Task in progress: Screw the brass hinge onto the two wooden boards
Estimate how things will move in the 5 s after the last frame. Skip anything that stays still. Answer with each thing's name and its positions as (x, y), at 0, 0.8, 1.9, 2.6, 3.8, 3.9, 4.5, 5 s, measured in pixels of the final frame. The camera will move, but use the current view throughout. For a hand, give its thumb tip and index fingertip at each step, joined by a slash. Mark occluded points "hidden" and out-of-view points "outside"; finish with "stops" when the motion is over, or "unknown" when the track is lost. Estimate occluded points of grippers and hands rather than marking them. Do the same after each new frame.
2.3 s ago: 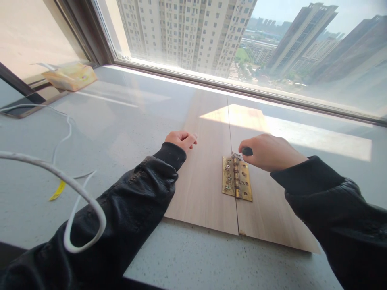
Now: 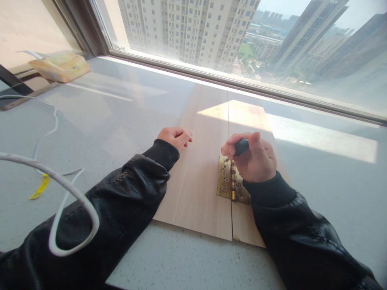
black-handled screwdriver: (239, 149) (238, 150) (235, 152) (236, 154) (233, 151) (233, 154) (240, 146) (241, 145)
right hand: (256, 134)/(231, 143) (256, 135)/(229, 146) (244, 144)/(225, 146) (247, 140)/(225, 157) (253, 137)/(225, 155) (251, 140)/(223, 158) (252, 136)/(239, 141) (258, 130)/(236, 137)

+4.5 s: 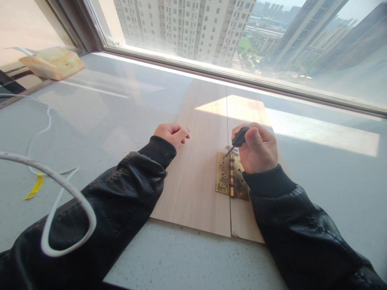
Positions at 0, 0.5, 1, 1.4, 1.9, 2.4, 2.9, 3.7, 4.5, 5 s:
black-handled screwdriver: (238, 140) (239, 139) (238, 141) (237, 141) (237, 150) (243, 135) (241, 137) (236, 141) (232, 143) (236, 143)
right hand: (250, 129)/(236, 135) (256, 122)/(234, 131) (241, 135)/(237, 136) (250, 130)/(228, 135) (248, 124)/(228, 148) (270, 117)/(240, 127) (264, 120)/(238, 129) (238, 132)/(238, 135) (237, 133)/(233, 141) (245, 138)/(231, 138)

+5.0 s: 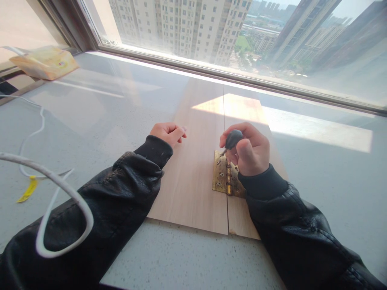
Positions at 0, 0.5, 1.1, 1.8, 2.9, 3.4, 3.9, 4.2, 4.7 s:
right hand: (239, 136)/(227, 137) (230, 138)/(224, 138) (216, 144)/(233, 143) (217, 152)/(219, 146) (222, 143)/(230, 135) (231, 135)/(229, 120) (225, 139)/(239, 133) (228, 141)/(232, 134) (238, 142)/(229, 130)

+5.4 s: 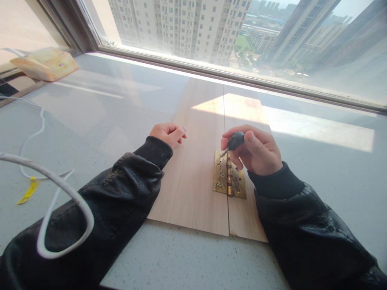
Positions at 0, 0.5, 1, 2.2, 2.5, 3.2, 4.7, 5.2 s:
black-handled screwdriver: (233, 143) (237, 145) (291, 131) (234, 156) (232, 153) (233, 157) (234, 155) (236, 152)
right hand: (247, 132)/(225, 137) (246, 138)/(229, 145) (251, 126)/(261, 144) (226, 155)/(229, 161) (219, 154)/(233, 159) (226, 155)/(233, 160) (228, 157)/(222, 157) (223, 154)/(228, 156)

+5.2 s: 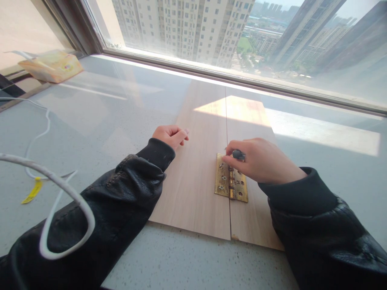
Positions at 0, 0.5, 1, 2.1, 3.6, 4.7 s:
black-handled screwdriver: (238, 155) (243, 158) (254, 147) (238, 151) (238, 144) (238, 149)
small metal screw: (222, 160) (228, 160) (242, 151) hidden hidden hidden
right hand: (225, 156)/(230, 158) (235, 158)/(227, 159) (247, 149)/(241, 150) (237, 131)/(230, 153) (225, 144)/(244, 144) (243, 148)/(241, 140)

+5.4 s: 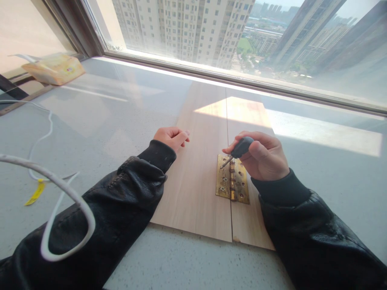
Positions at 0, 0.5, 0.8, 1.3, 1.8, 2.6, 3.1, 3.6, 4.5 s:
right hand: (250, 145)/(240, 138) (253, 135)/(224, 150) (245, 143)/(237, 137) (258, 135)/(234, 142) (242, 148)/(235, 138) (243, 143)/(234, 138) (254, 140)/(236, 139) (244, 144)/(240, 134) (245, 144)/(241, 135)

